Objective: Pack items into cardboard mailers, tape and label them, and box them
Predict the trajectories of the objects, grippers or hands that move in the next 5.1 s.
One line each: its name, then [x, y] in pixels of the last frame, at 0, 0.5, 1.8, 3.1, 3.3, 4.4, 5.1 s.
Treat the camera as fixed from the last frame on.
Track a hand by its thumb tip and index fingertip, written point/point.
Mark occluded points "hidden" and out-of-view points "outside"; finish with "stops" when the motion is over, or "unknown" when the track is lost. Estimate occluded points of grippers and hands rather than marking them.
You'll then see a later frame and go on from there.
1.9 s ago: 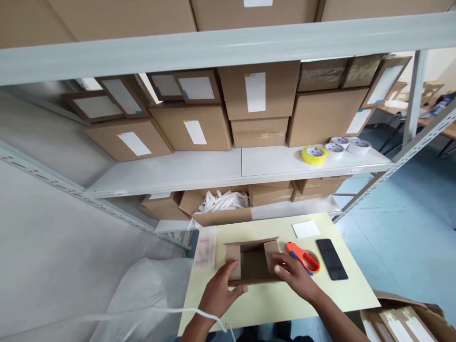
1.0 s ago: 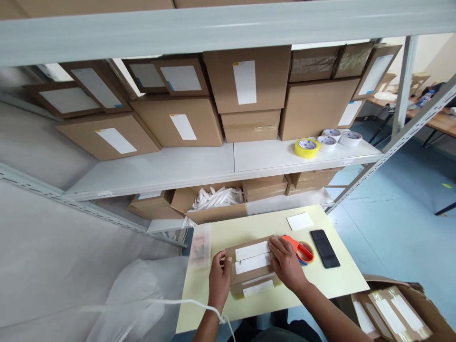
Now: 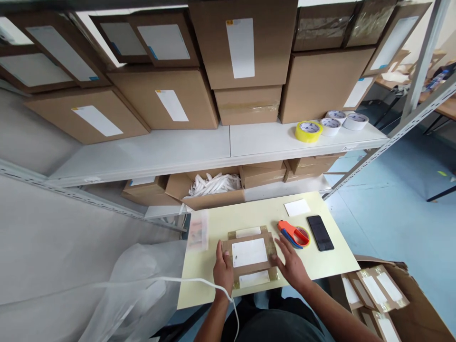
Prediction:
small cardboard mailer box: [249, 258] [252, 257] [250, 263] [250, 270] stops
orange and blue tape dispenser: [294, 235] [293, 233] [264, 244] [257, 253] [257, 256] [242, 257] [242, 259]
left hand: [226, 250]/[220, 241] [234, 255]/[228, 242] [229, 260]/[226, 246] [236, 241]/[243, 247] [236, 243]/[241, 249] [219, 252]/[224, 254] [216, 256]/[221, 257]
right hand: [278, 253]/[276, 238] [293, 242]/[291, 236] [274, 251]/[270, 246] [265, 258]/[263, 251] [266, 261]/[262, 252] [249, 255]/[253, 250] [249, 258]/[252, 249]

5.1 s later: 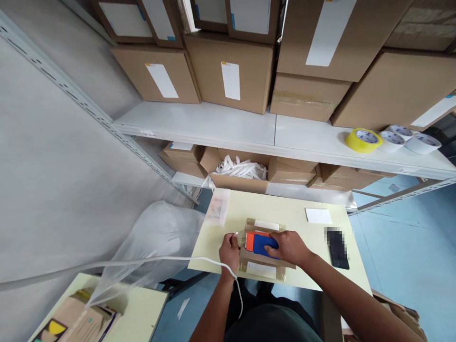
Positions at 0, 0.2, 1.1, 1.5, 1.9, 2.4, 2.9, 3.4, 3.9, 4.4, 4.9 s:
small cardboard mailer box: [261, 259] [261, 259] [264, 256] [265, 248] [258, 244] [258, 241] [259, 241] [255, 240] [255, 241] [259, 243] [263, 225]
orange and blue tape dispenser: [262, 244] [262, 245] [263, 243] [303, 251] [289, 247] [310, 254] [304, 257] [321, 262] [317, 248] stops
left hand: [234, 234]/[237, 236] [237, 235]/[240, 239] [253, 253]/[252, 224] [248, 252]/[248, 224] [262, 265]/[266, 227] [260, 259]/[269, 230] [259, 258]/[268, 232] [259, 255]/[281, 241] [265, 257]/[280, 246] [252, 239]/[250, 222] [238, 235]/[233, 222]
right hand: [267, 246]/[270, 239] [267, 247]/[270, 241] [267, 243]/[270, 239] [305, 249]/[311, 252] [293, 246]/[299, 248] [314, 253]/[321, 258] [303, 255]/[310, 257] [297, 256]/[300, 257] [317, 261]/[311, 250] [281, 250]/[281, 236] [293, 247]/[290, 235]

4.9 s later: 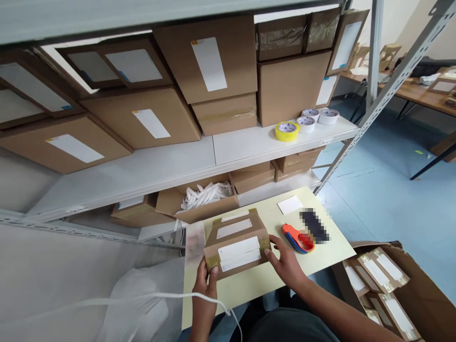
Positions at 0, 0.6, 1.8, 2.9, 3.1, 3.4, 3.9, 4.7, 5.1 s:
small cardboard mailer box: [237, 243] [247, 248] [246, 243] [250, 242] [250, 245] [252, 246] [251, 249] [247, 250] [247, 251]
item in translucent white wrap: [195, 241] [195, 241] [195, 241] [180, 237] [201, 225] [265, 235] [259, 247] [248, 249] hidden
left hand: [214, 267]/[209, 255] [231, 264]/[229, 257] [230, 252]/[229, 241] [185, 239]/[184, 239] [207, 236]/[201, 226] [251, 252]/[257, 240] [252, 262]/[252, 251] [230, 246]/[223, 237] [231, 258]/[230, 250]
right hand: [267, 251]/[263, 240] [278, 254]/[275, 248] [281, 244]/[278, 242] [262, 241]/[269, 226] [270, 241]/[270, 232] [277, 241]/[273, 239] [276, 241]/[271, 237] [269, 257]/[267, 245] [268, 249]/[269, 228]

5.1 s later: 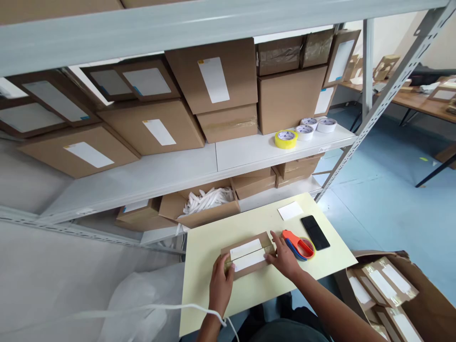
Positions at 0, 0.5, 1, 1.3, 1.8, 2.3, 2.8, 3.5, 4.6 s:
orange and blue tape dispenser: [299, 245] [297, 243] [262, 241] [256, 253] [251, 258] [237, 259] [237, 259] [237, 257] [255, 252]
left hand: [231, 263]/[230, 255] [231, 263]/[230, 254] [230, 262]/[232, 254] [227, 266]/[230, 256] [230, 257]/[236, 258] [214, 263]/[220, 263] [224, 268]/[226, 261] [236, 267]/[222, 249] [249, 282]/[242, 243]
right hand: [268, 255]/[269, 233] [295, 252]/[296, 249] [267, 243]/[274, 245] [259, 253]/[264, 252] [254, 257]/[260, 256] [240, 259]/[248, 258] [240, 259]/[247, 257] [238, 257]/[249, 254] [258, 254]/[266, 253]

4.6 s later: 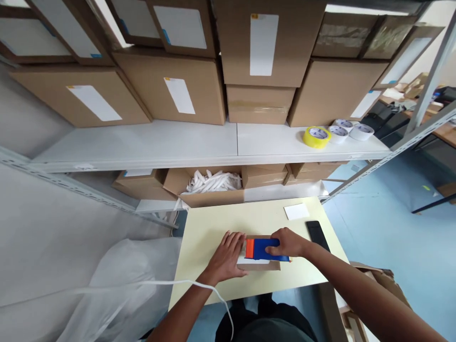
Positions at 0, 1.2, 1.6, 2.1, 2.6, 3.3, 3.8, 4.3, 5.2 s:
small cardboard mailer box: [255, 255] [232, 253] [234, 251] [234, 250] [233, 249] [233, 251] [234, 250] [234, 247] [243, 244]
orange and blue tape dispenser: [265, 249] [289, 251] [294, 248] [301, 247] [293, 241] [292, 244] [292, 244] [291, 243] [307, 252]
left hand: [249, 275]/[248, 235] [252, 269]/[255, 236] [251, 267]/[259, 242] [249, 265]/[258, 252] [253, 263]/[258, 248] [220, 269]/[205, 239] [220, 266]/[207, 239] [220, 262]/[207, 238] [234, 241]/[225, 230]
right hand: [267, 251]/[275, 252] [288, 252]/[293, 252] [295, 251]/[299, 250] [275, 252]/[279, 251] [291, 254]/[285, 241] [258, 257]/[255, 243] [258, 255]/[255, 241] [289, 256]/[285, 244] [310, 271]/[306, 270]

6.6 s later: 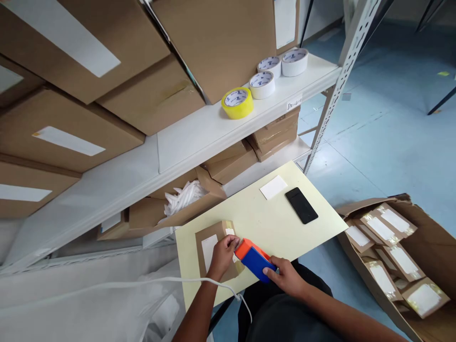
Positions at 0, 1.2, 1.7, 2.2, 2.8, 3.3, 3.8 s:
orange and blue tape dispenser: [255, 260] [251, 268] [253, 266] [268, 265] [270, 250] [267, 256] [269, 254]
left hand: [238, 237]/[239, 242] [232, 229]/[236, 225] [218, 261]/[232, 239] [215, 249]/[218, 229] [232, 283]/[244, 262] [229, 220]/[225, 216] [212, 223]/[212, 217]
right hand: [264, 268]/[269, 273] [254, 260]/[248, 267] [257, 249]/[249, 258] [269, 248]/[266, 257] [269, 239]/[266, 247] [271, 244]/[267, 253] [270, 242]/[268, 249]

